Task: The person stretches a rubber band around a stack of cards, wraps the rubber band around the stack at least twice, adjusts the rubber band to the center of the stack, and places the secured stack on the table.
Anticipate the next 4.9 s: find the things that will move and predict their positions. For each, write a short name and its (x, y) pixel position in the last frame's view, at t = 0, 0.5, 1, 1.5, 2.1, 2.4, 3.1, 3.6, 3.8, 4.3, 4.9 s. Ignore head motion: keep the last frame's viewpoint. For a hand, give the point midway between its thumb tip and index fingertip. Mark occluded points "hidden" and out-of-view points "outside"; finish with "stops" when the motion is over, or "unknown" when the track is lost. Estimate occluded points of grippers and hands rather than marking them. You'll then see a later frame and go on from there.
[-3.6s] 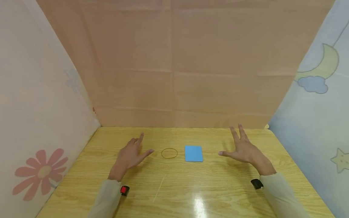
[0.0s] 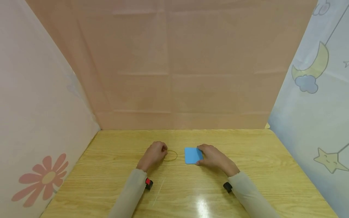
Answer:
stack of blue cards: (194, 156) (193, 155) (194, 155) (194, 155) (198, 156) (198, 156) (200, 158) (200, 160) (199, 162) (194, 160) (192, 158)
yellow-brown rubber band: (170, 156) (170, 155) (170, 155) (169, 155) (172, 155) (173, 157) (174, 156) (177, 149) (178, 151) (184, 147) (185, 150)
left hand: (170, 153) (168, 153) (166, 155) (164, 153) (170, 152) (171, 154) (175, 155) (179, 150) (180, 150) (184, 149) (186, 152)
right hand: (199, 158) (199, 156) (199, 157) (200, 157) (206, 153) (208, 153) (212, 155) (212, 160) (211, 161) (206, 160) (205, 158)

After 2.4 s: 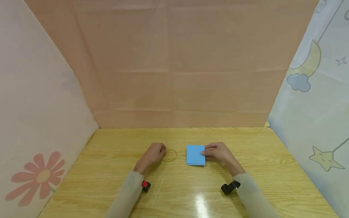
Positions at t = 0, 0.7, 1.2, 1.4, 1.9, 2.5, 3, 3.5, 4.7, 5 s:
yellow-brown rubber band: (170, 156) (171, 155) (174, 148) (175, 149) (182, 146) (183, 149) (186, 149) (187, 148) (190, 147) (192, 148)
left hand: (168, 152) (172, 153) (177, 149) (178, 148) (182, 147) (183, 151) (185, 155) (185, 159) (189, 166) (190, 167)
right hand: (206, 151) (209, 153) (209, 159) (208, 160) (204, 158) (202, 156) (205, 154) (207, 152) (209, 150) (210, 149)

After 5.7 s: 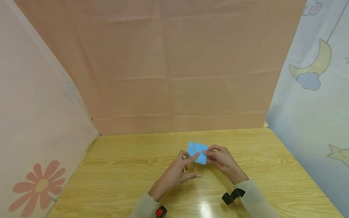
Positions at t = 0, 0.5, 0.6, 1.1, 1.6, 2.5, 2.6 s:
yellow-brown rubber band: (195, 153) (188, 153) (188, 153) (192, 150) (188, 152) (186, 158) hidden
left hand: (203, 167) (193, 161) (193, 163) (193, 166) (188, 162) (186, 156) unknown

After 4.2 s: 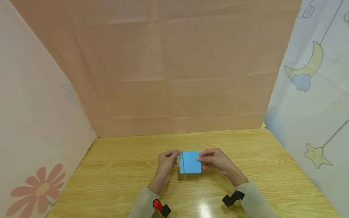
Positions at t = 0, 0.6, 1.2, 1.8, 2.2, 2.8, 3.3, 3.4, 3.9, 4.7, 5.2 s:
stack of blue cards: (190, 162) (192, 159) (194, 156) (194, 154) stops
yellow-brown rubber band: (183, 162) (185, 159) (188, 156) (188, 153) stops
left hand: (184, 154) (182, 153) (188, 162) (191, 164) (192, 164) (193, 163) (194, 164) (192, 163) (191, 162) (194, 163) (191, 162)
right hand: (201, 160) (203, 157) (205, 155) stops

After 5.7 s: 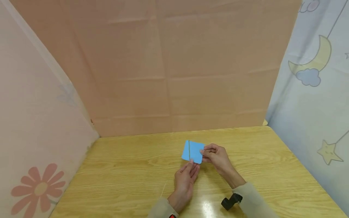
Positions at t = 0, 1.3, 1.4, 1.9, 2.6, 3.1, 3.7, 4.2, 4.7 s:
stack of blue cards: (193, 152) (195, 150) (195, 150) (195, 151) (194, 154) (193, 156) (191, 160) (191, 163) (191, 163)
yellow-brown rubber band: (189, 151) (192, 149) (192, 149) (191, 150) (191, 153) (190, 156) (188, 160) (188, 164) (188, 163)
left hand: (196, 162) (199, 160) (199, 160) (200, 162) (190, 160) (184, 158) (185, 159) (186, 163) (186, 163)
right hand: (205, 152) (207, 151) (207, 151) (206, 151) (205, 152) (204, 155) (201, 158) (201, 160) (201, 152)

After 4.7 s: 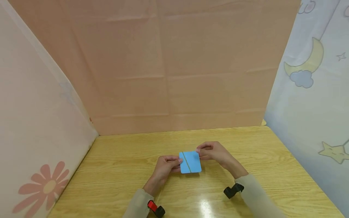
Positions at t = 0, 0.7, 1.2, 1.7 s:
right hand: (200, 151) (189, 147) (185, 153) (184, 157)

